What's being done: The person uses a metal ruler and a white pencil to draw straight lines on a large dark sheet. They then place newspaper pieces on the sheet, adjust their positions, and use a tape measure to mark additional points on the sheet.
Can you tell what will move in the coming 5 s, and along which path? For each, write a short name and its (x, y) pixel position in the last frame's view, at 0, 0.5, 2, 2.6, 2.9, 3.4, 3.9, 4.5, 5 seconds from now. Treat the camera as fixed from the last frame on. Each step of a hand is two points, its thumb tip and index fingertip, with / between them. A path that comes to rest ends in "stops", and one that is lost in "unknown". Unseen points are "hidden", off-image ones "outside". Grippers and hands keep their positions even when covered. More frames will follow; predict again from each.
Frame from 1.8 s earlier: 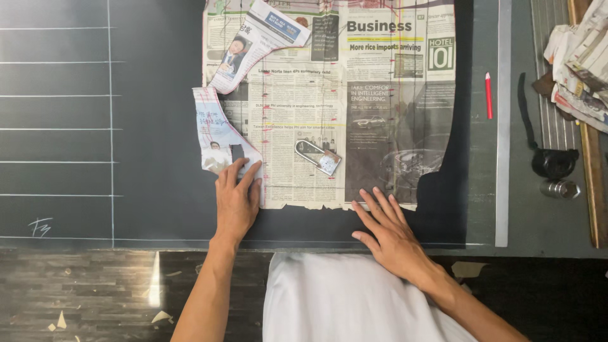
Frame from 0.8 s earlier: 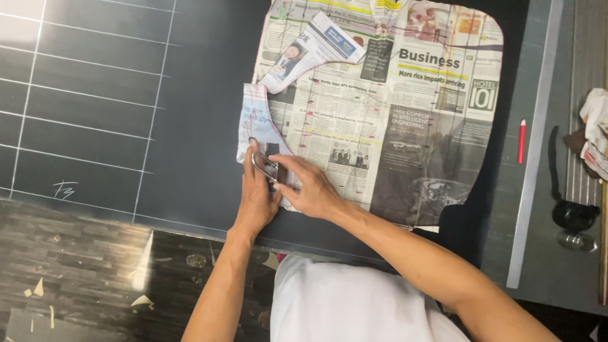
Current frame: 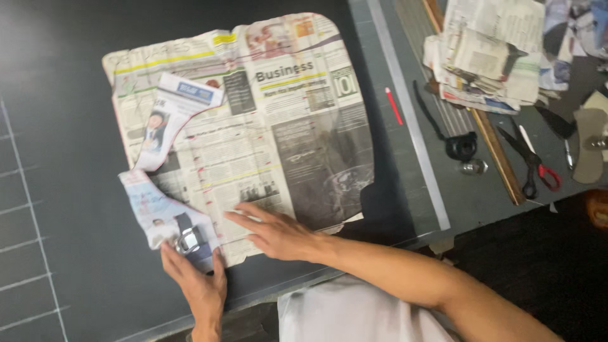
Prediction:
light blue paper pattern piece: (161, 217) (195, 187) hidden hidden hidden hidden hidden hidden hidden
left hand: (218, 254)/(164, 246) (266, 229)/(231, 227) outside outside outside outside outside outside outside
right hand: (251, 241)/(227, 215) (554, 132)/(558, 116) outside outside outside outside outside outside outside

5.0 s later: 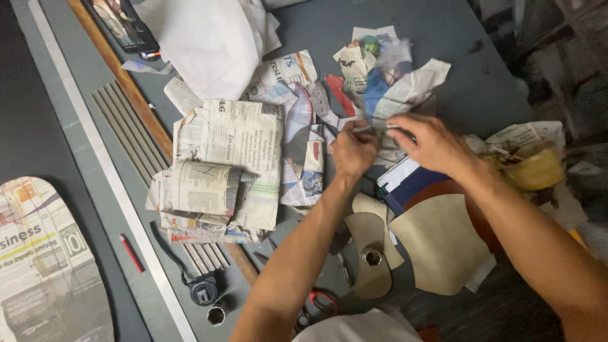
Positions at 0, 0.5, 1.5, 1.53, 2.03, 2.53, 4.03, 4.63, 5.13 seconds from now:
bunch of newspaper pattern pieces: (404, 90) (387, 67) (415, 73) (416, 71) (388, 63) hidden (396, 75) (478, 20) (416, 30)
left hand: (373, 139)/(363, 127) (382, 165)/(373, 138) (263, 93)/(271, 100) (265, 93)/(272, 99) (383, 50)/(367, 41) (364, 155)/(360, 141) (396, 108)/(395, 101) (412, 171)/(396, 149) (343, 144)/(338, 141)
right hand: (391, 135)/(387, 119) (434, 60)/(427, 45) (452, 74)/(449, 59) (452, 70)/(450, 55) (384, 62)/(386, 46) unknown

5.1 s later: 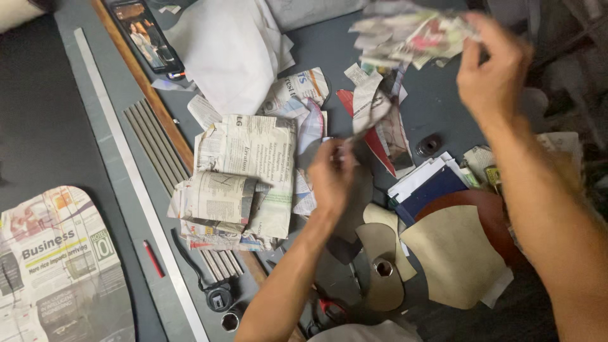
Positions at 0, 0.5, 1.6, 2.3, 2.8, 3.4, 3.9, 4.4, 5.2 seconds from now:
long curved newspaper strip: hidden hidden hidden hidden (395, 121) (377, 101) (218, 194) (120, 293) outside
bunch of newspaper pattern pieces: (413, 36) (372, 91) (413, 28) (403, 68) (419, 51) (406, 34) (366, 105) (345, 108) (345, 108)
dark metal socket weight: (429, 145) (429, 145) (429, 145) (429, 145) (429, 145) (429, 145) (411, 143) (397, 141) (350, 149)
left hand: (348, 151)/(344, 148) (268, 262)/(262, 262) (272, 252)/(265, 252) (409, 64)/(400, 49) (400, 133)/(400, 117) (362, 116)/(361, 120) (169, 223)/(188, 222) outside outside
right hand: (476, 42)/(466, 24) (390, 146)/(377, 130) (490, 11)/(495, 2) (426, 76)/(429, 66) (470, 9)/outside (434, 53)/(430, 35) (397, 162)/(381, 143) (397, 147)/(393, 128) (287, 177)/(283, 163)

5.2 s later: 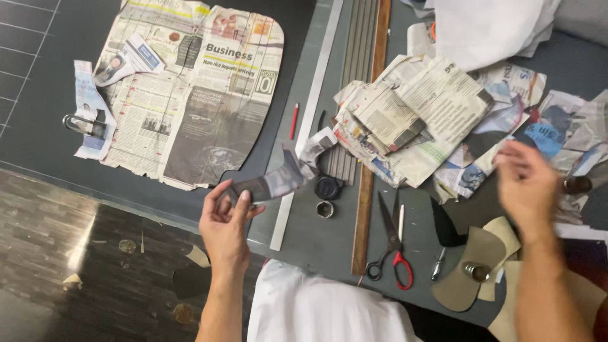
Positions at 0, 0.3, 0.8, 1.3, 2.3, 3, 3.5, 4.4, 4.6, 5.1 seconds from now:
long curved newspaper strip: (283, 179) (272, 186) (206, 173) (225, 128) (252, 143) (251, 147) (253, 152) (258, 150) stops
left hand: (245, 196)/(232, 182) (234, 188)/(233, 178) (149, 178)/(148, 160) (190, 150)/(196, 135) (203, 166)/(205, 146) (188, 209)/(193, 172) (188, 208)/(194, 180) (197, 204)/(199, 184) stops
right hand: (494, 163)/(501, 148) (290, 206)/(294, 159) (204, 163)/(173, 125) (220, 68)/(202, 23) (200, 191)/(220, 167) (196, 196)/(218, 175) (224, 184)/(226, 175) (233, 178)/(235, 163) stops

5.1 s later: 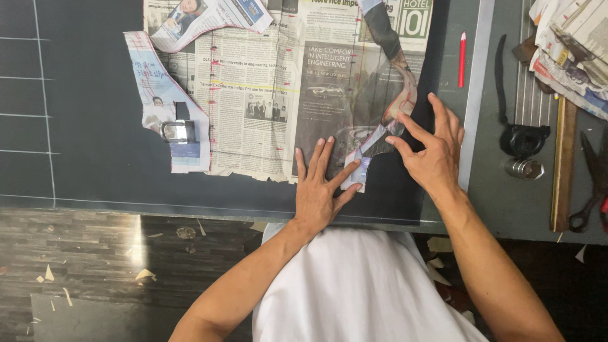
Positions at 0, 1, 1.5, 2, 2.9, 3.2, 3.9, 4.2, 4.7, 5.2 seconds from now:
long curved newspaper strip: (407, 93) (406, 76) stops
shiny steel socket: (523, 169) (514, 164) (410, 171) (361, 176) (366, 161) stops
black tape measure: (523, 141) (523, 141) (523, 141) (523, 141) (542, 136) (515, 158) (293, 233) (62, 123) (145, 93) (151, 93)
left hand: (359, 186)/(359, 160) (355, 188)/(352, 162) (357, 191)/(353, 162) (357, 191)/(352, 155) (355, 206)/(350, 187) (412, 246)/(416, 217) (305, 243)/(298, 207) (90, 124)/(91, 99) (161, 94)/(155, 89) (167, 95)/(159, 88)
right hand: (389, 143)/(399, 117) (501, 174)/(525, 168) (407, 184)/(419, 162) (361, 192)/(364, 165) (521, 156)/(546, 116) (502, 182)/(522, 143) (338, 229)/(333, 215) (354, 107)/(354, 98) (341, 98)/(343, 94) (353, 95)/(352, 87)

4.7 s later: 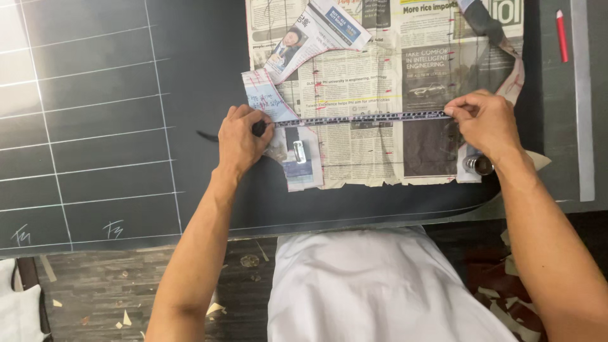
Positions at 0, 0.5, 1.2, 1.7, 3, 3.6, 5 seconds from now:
long curved newspaper strip: (513, 76) (513, 76) (513, 76) (513, 76) (513, 76) (513, 76) (533, 26)
black tape measure: (257, 127) (262, 127) (260, 128) (262, 127) (271, 127) (225, 151) hidden
left hand: (272, 127)/(267, 123) (277, 128)/(271, 121) (276, 126)/(268, 120) (278, 125)/(271, 120) (285, 123)/(277, 118) (239, 141)/(229, 140) (247, 93)/(251, 56)
right hand: (450, 110)/(450, 106) (460, 106)/(456, 98) (447, 145)/(469, 86) (451, 147)/(472, 85) (465, 122)/(475, 82) (488, 139)/(495, 105) (533, 29)/(541, 7)

